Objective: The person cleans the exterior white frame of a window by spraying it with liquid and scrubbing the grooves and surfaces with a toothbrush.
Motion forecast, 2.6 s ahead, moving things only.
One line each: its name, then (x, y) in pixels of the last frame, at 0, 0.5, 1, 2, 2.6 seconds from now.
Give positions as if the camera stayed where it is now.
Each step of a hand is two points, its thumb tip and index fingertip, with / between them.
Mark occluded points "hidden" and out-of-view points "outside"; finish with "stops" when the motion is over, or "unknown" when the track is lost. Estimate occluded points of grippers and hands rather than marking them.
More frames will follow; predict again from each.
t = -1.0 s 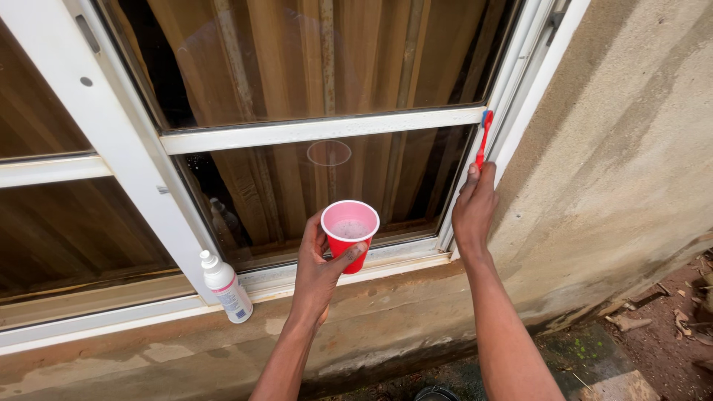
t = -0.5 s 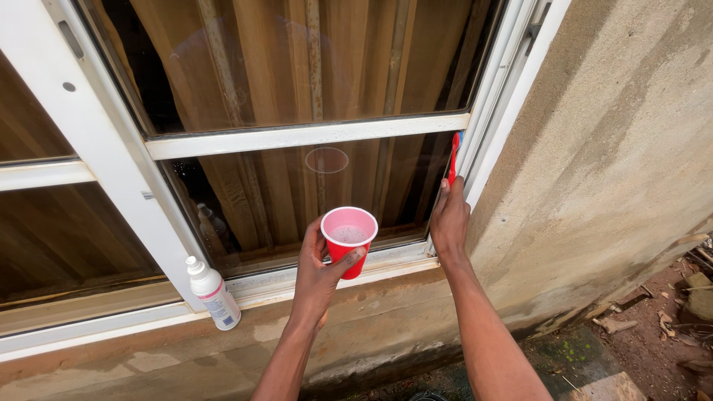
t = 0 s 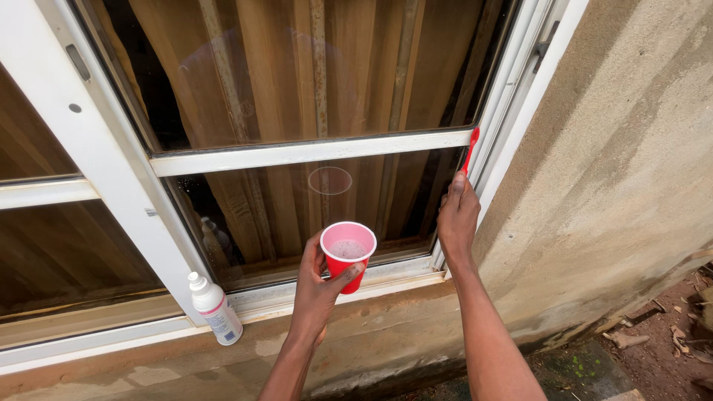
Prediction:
red plastic cup: (348, 254) (345, 258) (340, 264) (353, 277) (328, 291)
red toothbrush: (469, 154) (468, 165) (458, 181) (463, 183) (448, 211)
left hand: (364, 268)/(334, 232) (361, 272)/(333, 237) (355, 279)/(329, 243) (366, 288)/(343, 257) (342, 301)/(322, 274)
right hand: (462, 175)/(448, 203) (461, 182)/(448, 212) (452, 195)/(438, 224) (459, 200)/(437, 220) (449, 219)/(426, 237)

